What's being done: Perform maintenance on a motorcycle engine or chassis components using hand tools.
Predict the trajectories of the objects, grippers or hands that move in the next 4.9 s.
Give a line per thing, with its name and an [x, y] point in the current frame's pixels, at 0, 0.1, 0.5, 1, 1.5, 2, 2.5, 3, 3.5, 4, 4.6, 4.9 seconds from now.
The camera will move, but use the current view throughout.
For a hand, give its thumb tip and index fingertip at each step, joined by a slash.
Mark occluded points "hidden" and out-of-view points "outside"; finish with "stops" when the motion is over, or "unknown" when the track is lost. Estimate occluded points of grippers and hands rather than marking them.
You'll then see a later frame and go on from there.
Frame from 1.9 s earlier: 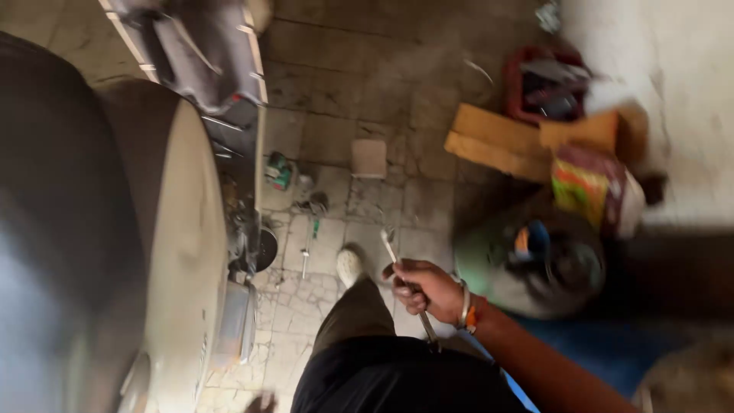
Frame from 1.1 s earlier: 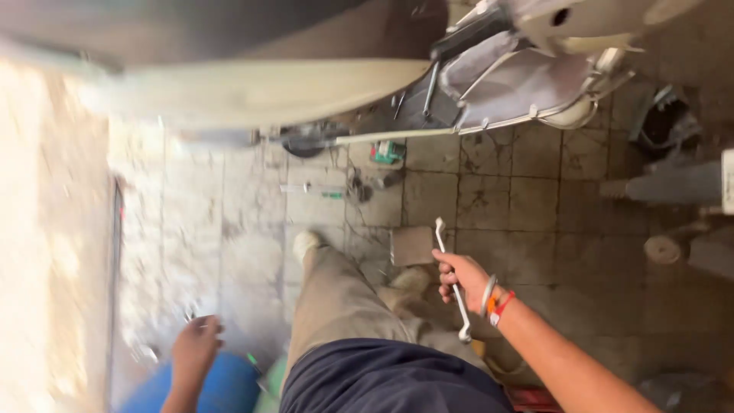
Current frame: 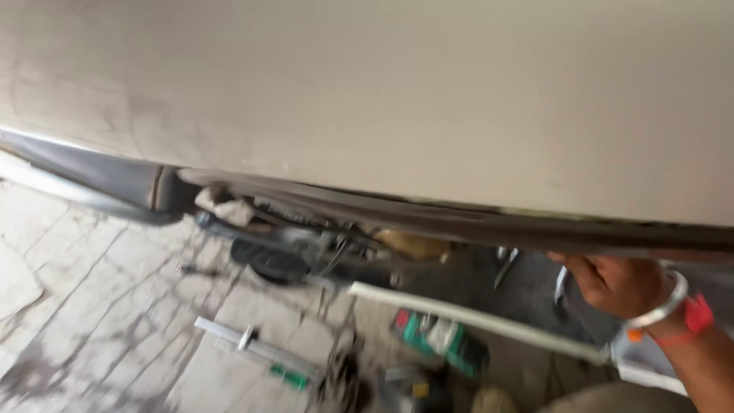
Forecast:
silver double-ended ring spanner: [544, 249] [526, 226] [530, 217] [563, 166] [487, 166] [452, 165] [469, 155] [481, 153] [470, 118] [482, 125] [452, 147] [465, 124]
right hand: [560, 250]/[549, 243] [541, 235]/[538, 225] [548, 218]/[545, 209] [583, 177]/[570, 159] [506, 168]/[495, 158] [469, 180]/[457, 166] [481, 167]/[510, 157] [542, 103]/[525, 128] [556, 48]/[537, 54] [495, 120]/[517, 103] [462, 150]/[488, 134] [470, 127]/[514, 106]

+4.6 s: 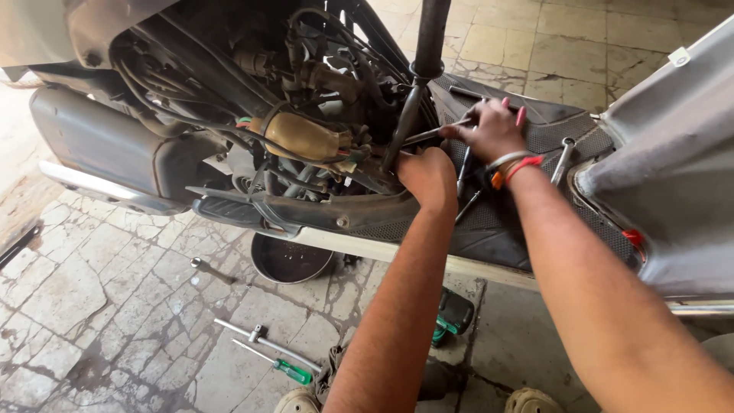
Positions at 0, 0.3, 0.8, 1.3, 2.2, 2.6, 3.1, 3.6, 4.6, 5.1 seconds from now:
silver double-ended ring spanner: [434, 134] [429, 104] [432, 92] [435, 136] [434, 134] [434, 96] [438, 122] [432, 101] [422, 114] [429, 120]
left hand: [427, 152]/[410, 143] [428, 153]/[411, 145] [427, 151]/[411, 144] [431, 149]/[412, 144] [432, 149]/[412, 146] [432, 150]/[415, 141] [430, 151]/[411, 147] [429, 150]/[410, 144] [421, 153]/[400, 142] [420, 153]/[395, 146]
right hand: [440, 133]/[471, 118] [432, 104]/[475, 80] [423, 100]/[450, 68] [433, 141]/[469, 122] [431, 140]/[470, 114] [422, 104]/[459, 75] [433, 131]/[469, 110] [419, 119]/[461, 83] [419, 124]/[452, 100] [423, 133]/[458, 108]

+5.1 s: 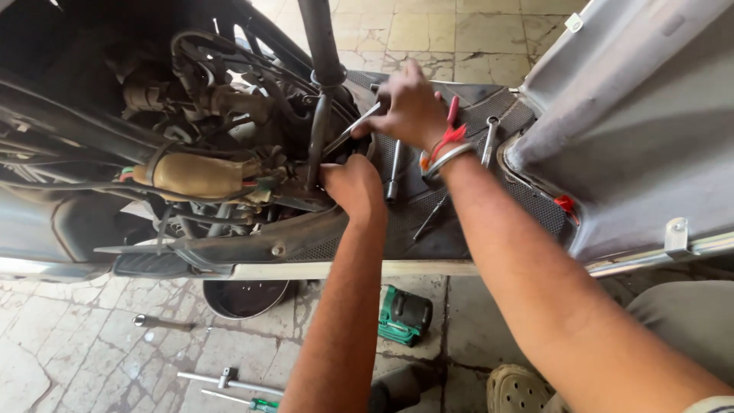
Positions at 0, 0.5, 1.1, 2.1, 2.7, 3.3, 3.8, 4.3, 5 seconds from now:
silver double-ended ring spanner: [357, 125] [347, 106] [361, 128] [346, 102] [361, 135] [360, 137] [352, 114] [357, 133] [360, 147]
right hand: [353, 139]/[384, 107] [339, 119]/[376, 92] [350, 138]/[383, 110] [346, 108]/[374, 88] [353, 142]/[395, 128] [357, 147]/[394, 125] [343, 127]/[381, 100] [350, 140]/[387, 127] [359, 150]/[389, 130]

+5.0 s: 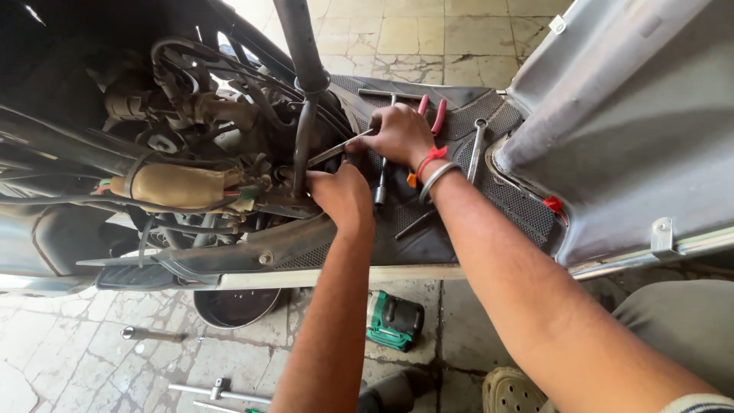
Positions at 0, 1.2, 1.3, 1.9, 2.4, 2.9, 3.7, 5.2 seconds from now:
silver double-ended ring spanner: [345, 146] [326, 97] [332, 105] [327, 101] [348, 141] [334, 116] stops
left hand: [343, 163]/[304, 165] [346, 163]/[316, 158] [345, 162]/[318, 158] [347, 163]/[322, 162] [346, 164]/[314, 162] [347, 164]/[320, 160] stops
right hand: [344, 149]/[374, 128] [321, 106]/[348, 79] [328, 111]/[355, 86] [324, 116]/[357, 84] [350, 148]/[383, 129] [332, 126]/[353, 87] [332, 118]/[357, 85] [329, 128]/[368, 94]

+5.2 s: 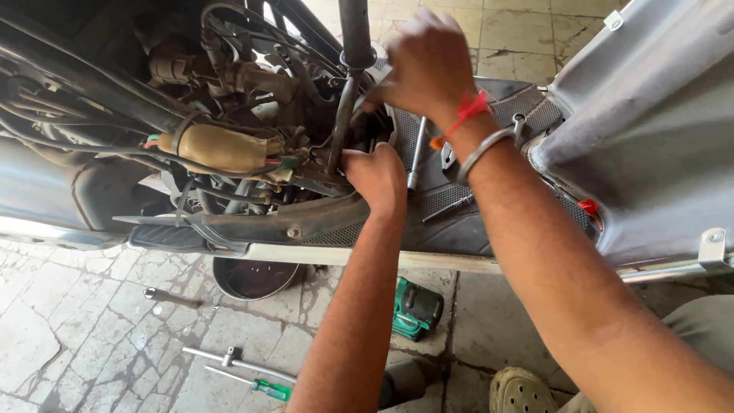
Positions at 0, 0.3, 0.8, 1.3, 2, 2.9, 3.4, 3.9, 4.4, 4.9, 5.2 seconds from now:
silver double-ended ring spanner: [369, 98] [371, 95] [382, 125] [370, 92] [368, 88] [375, 85] [379, 129] [375, 101] [367, 87] [378, 121] [379, 104]
right hand: [365, 112]/[408, 79] [370, 108]/[402, 70] [385, 128]/[416, 112] [367, 106]/[393, 68] [361, 98]/[390, 66] [371, 104]/[396, 68] [383, 132]/[418, 114] [378, 107]/[398, 76] [363, 105]/[386, 66] [383, 122]/[408, 102] [375, 116]/[408, 90]

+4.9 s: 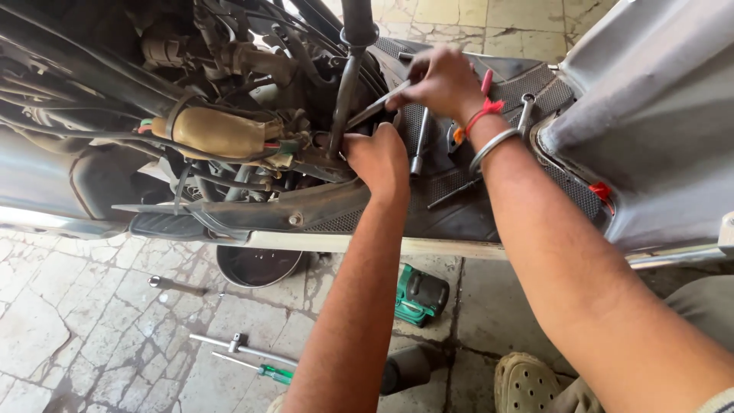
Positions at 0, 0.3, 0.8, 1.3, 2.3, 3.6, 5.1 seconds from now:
silver double-ended ring spanner: [380, 103] [380, 86] [375, 88] [415, 135] [454, 134] stops
left hand: [382, 128]/[340, 129] [385, 129]/[350, 128] [385, 132]/[347, 130] [485, 171]/[400, 166] [268, 92]/[240, 84] [279, 98]/[249, 98] [283, 101]/[251, 104]
right hand: [385, 105]/[410, 84] [376, 98]/[410, 71] [380, 85]/[407, 62] [399, 76]/[433, 90] [315, 133]/[318, 134] [322, 127]/[326, 131] [326, 128]/[327, 129]

